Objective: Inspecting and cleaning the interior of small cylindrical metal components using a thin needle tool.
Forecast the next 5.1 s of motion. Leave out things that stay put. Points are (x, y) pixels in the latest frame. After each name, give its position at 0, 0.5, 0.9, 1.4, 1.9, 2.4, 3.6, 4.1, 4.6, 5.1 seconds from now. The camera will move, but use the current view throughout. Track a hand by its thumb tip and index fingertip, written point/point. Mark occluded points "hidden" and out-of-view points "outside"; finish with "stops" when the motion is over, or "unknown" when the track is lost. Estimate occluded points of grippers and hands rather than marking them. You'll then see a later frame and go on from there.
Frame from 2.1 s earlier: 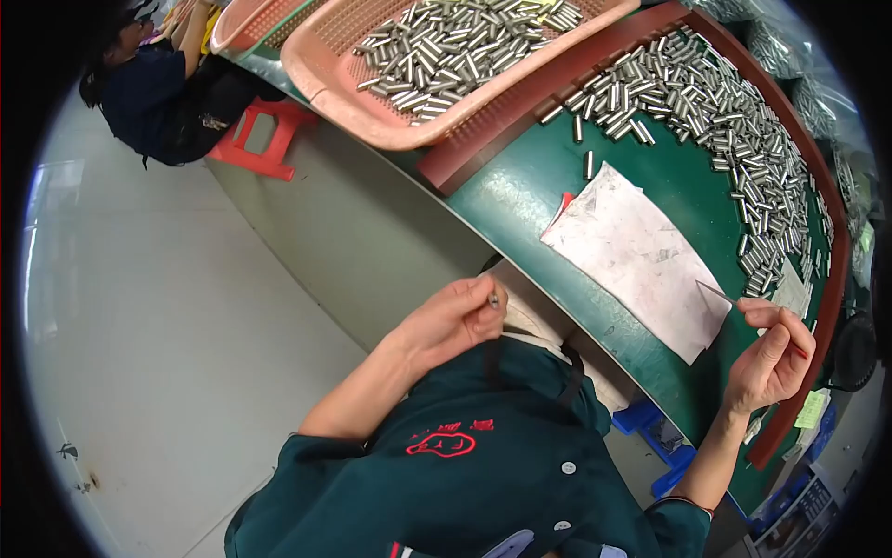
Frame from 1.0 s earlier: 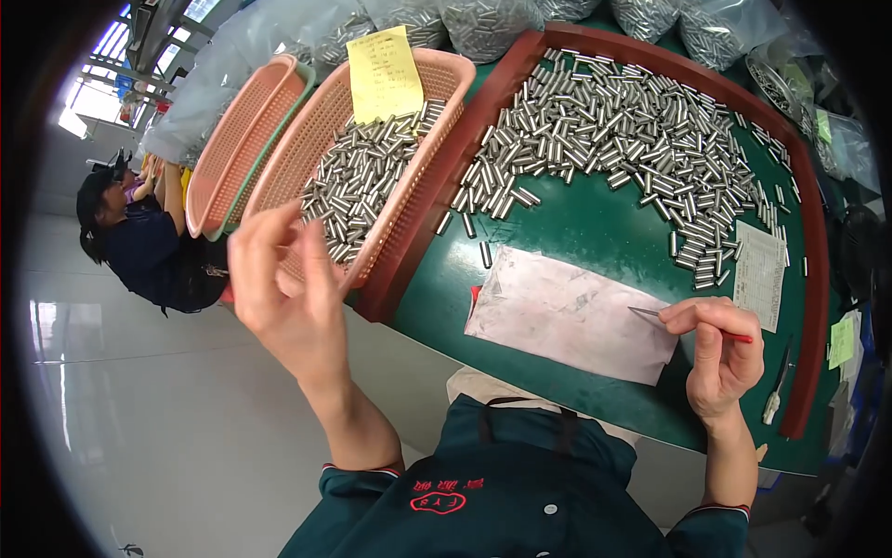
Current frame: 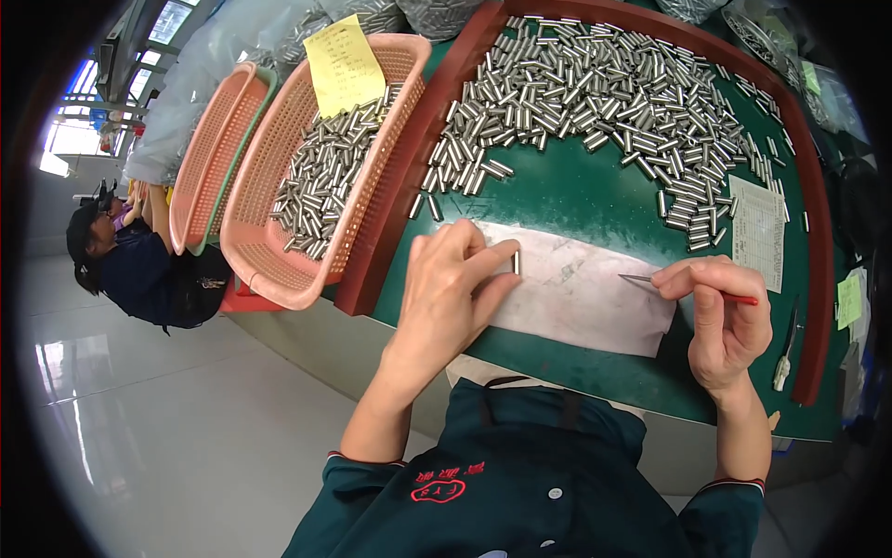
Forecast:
red-handled needle file: (689, 287) (687, 287) (687, 284) (687, 284) (687, 283) (687, 284) (693, 284) (707, 273) (702, 280) (650, 271)
small metal cylinder: (516, 261) (510, 266) (443, 271) (466, 273) (461, 274) (476, 270) (589, 166) (597, 202) stops
left hand: (502, 283)/(506, 252) (506, 288)/(504, 249) (442, 289)/(439, 258) (456, 292)/(456, 258) (453, 292)/(454, 258) (466, 285)/(463, 262) (582, 170)/(594, 156) (589, 197)/(592, 193) (590, 200)/(591, 197) (591, 208)/(588, 201)
right hand: (692, 281)/(690, 266) (692, 281)/(688, 264) (693, 279)/(691, 262) (695, 278)/(691, 258) (694, 277)/(690, 257) (694, 276)/(690, 256) (682, 270)/(693, 265) (678, 296)/(706, 276) (686, 319)/(691, 285) (633, 321)/(655, 310)

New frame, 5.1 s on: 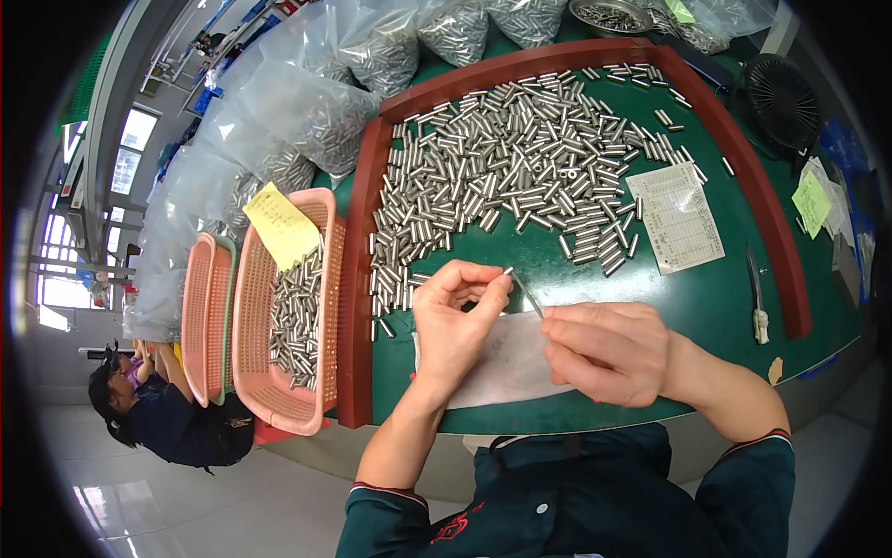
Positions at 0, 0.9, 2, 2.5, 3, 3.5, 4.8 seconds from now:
red-handled needle file: (549, 322) (550, 327) (556, 311) (579, 316) (561, 325) (552, 344) (548, 326)
small metal cylinder: (505, 273) (501, 272) (490, 275) (483, 273) (501, 286) (495, 279) (470, 264)
left hand: (499, 281)/(495, 276) (498, 282)/(494, 277) (478, 284)/(493, 269) (483, 284)/(484, 279) (505, 296)/(499, 289) (497, 285)/(490, 278) (471, 272)/(466, 261)
right hand: (553, 367)/(561, 354) (561, 354)/(554, 348) (577, 336)/(571, 325) (579, 377)/(597, 343) (558, 373)/(575, 344) (553, 377)/(561, 361) (565, 365)/(558, 352)

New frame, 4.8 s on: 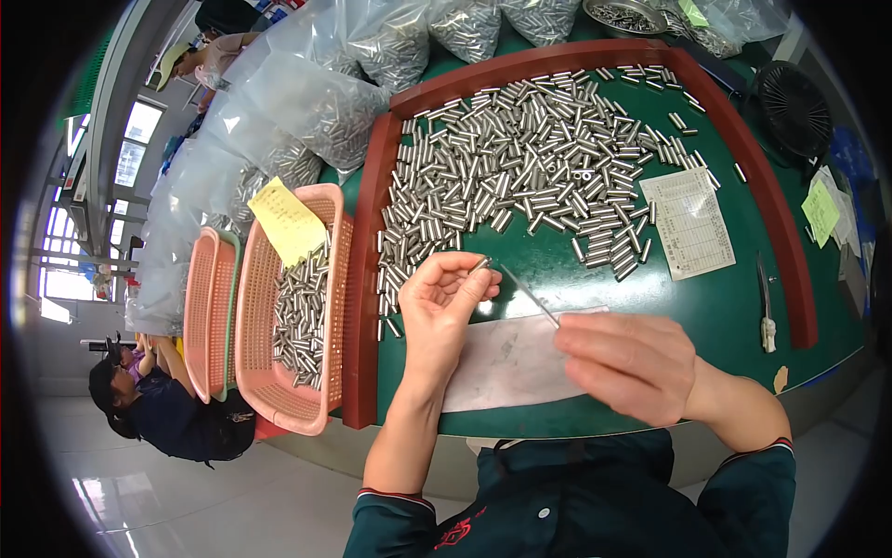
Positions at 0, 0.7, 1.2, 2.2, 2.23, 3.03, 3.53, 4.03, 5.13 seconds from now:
red-handled needle file: (562, 332) (568, 323) (562, 320) (570, 316) (571, 314) (567, 321) (580, 317) (583, 315) (597, 283)
small metal cylinder: (481, 265) (500, 278) (486, 270) (495, 273) stops
left hand: (482, 273)/(477, 261) (501, 285)/(499, 273) (486, 274)/(484, 267) (486, 281)/(493, 274) (485, 280)/(492, 273) (495, 283)/(494, 274) (491, 277)/(492, 270) (477, 267)/(501, 285) (478, 269)/(498, 293)
right hand: (577, 371)/(572, 359) (576, 355)/(575, 340) (577, 359)/(575, 340) (587, 345)/(580, 338) (588, 342)/(582, 335) (583, 345)/(576, 340) (593, 335)/(587, 331) (596, 336)/(592, 332) (617, 286)/(613, 277)

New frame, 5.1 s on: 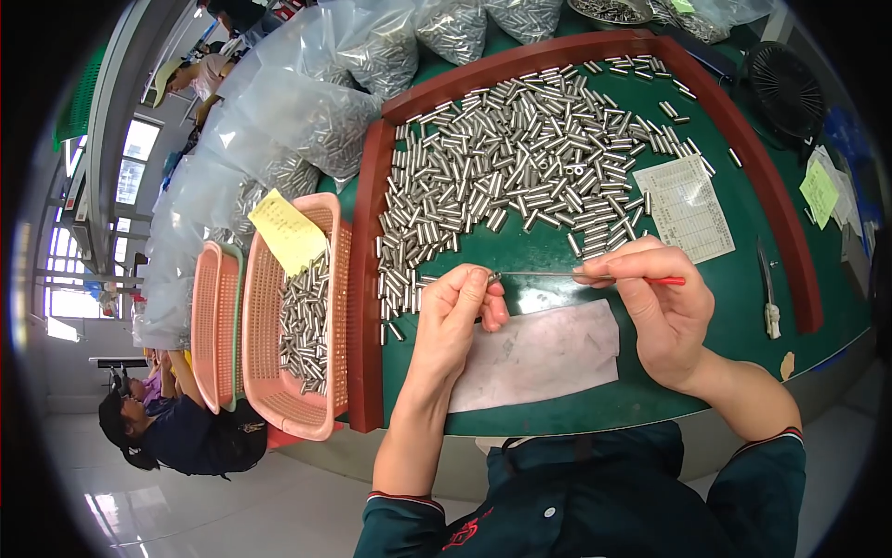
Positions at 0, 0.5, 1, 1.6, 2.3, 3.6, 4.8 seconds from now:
red-handled needle file: (591, 276) (580, 307) (578, 311) (564, 330) (581, 316) (594, 330) (585, 323)
small metal cylinder: (492, 278) (506, 282) (500, 277) (498, 275) (483, 266) (446, 394) (404, 462)
left hand: (475, 269)/(496, 292) (491, 276)/(501, 289) (489, 279)/(497, 282) (488, 277)/(495, 276) (465, 267)/(486, 270) (449, 384)/(426, 380) (385, 458)/(406, 457)
right hand: (611, 279)/(607, 270) (580, 317)/(582, 310) (575, 331)/(584, 308) (571, 361)/(577, 337) (582, 339)/(589, 328) (581, 330)/(586, 328) (597, 315)/(592, 310)

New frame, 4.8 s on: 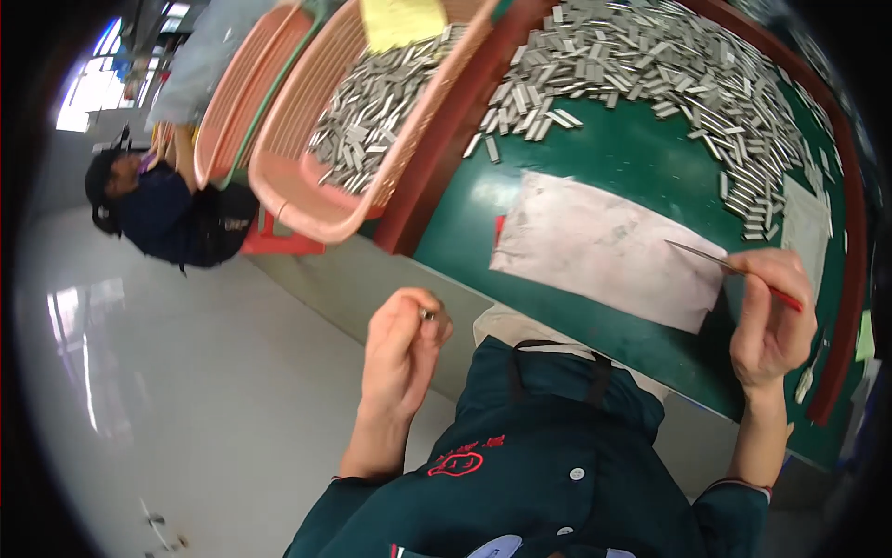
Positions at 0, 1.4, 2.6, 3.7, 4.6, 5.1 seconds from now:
red-handled needle file: (736, 269) (747, 253) (743, 246) (738, 268) (742, 270) (757, 289)
small metal cylinder: (426, 315) (469, 319) (461, 321) (772, 139) (661, 91) (648, 98)
left hand: (406, 300)/(431, 310) (452, 304)/(467, 328) (450, 301)/(460, 338) (759, 133)/(771, 132) (651, 79)/(654, 78) (636, 78)/(650, 85)
right hand: (747, 270)/(756, 262) (779, 261)/(777, 243) (774, 253)/(774, 235) (737, 264)/(751, 270) (729, 264)/(749, 262) (744, 273)/(765, 274)

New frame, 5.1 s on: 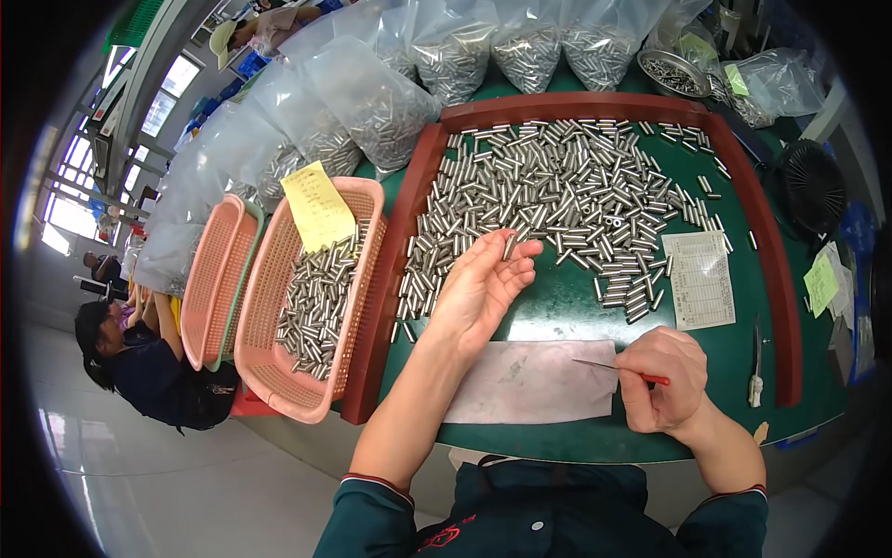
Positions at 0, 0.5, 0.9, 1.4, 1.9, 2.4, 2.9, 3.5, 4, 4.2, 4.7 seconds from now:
red-handled needle file: (622, 370) (621, 364) (618, 366) (619, 368) (619, 368) (618, 366) (618, 369) (644, 364) (617, 342) stops
small metal cylinder: hidden hidden hidden hidden hidden (485, 228) (514, 250) (536, 267) (552, 282) (555, 285) (562, 293)
left hand: (494, 236)/(509, 234) (484, 230)/(499, 226) (302, 228)/(278, 217) (440, 243)/(435, 243) (471, 257)/(458, 247) (485, 238)/(492, 220) (509, 246)/(518, 233) (524, 268)/(522, 269) (542, 282)/(539, 282) unknown
right hand: (612, 360)/(620, 358) (611, 356)/(619, 353) (609, 360)/(615, 355) (610, 361)/(616, 357) (610, 362)/(616, 358) (608, 362)/(614, 359) (607, 361)/(615, 359) (623, 366)/(639, 361) (607, 367)/(619, 355) (603, 371)/(616, 357) (606, 368)/(609, 357)

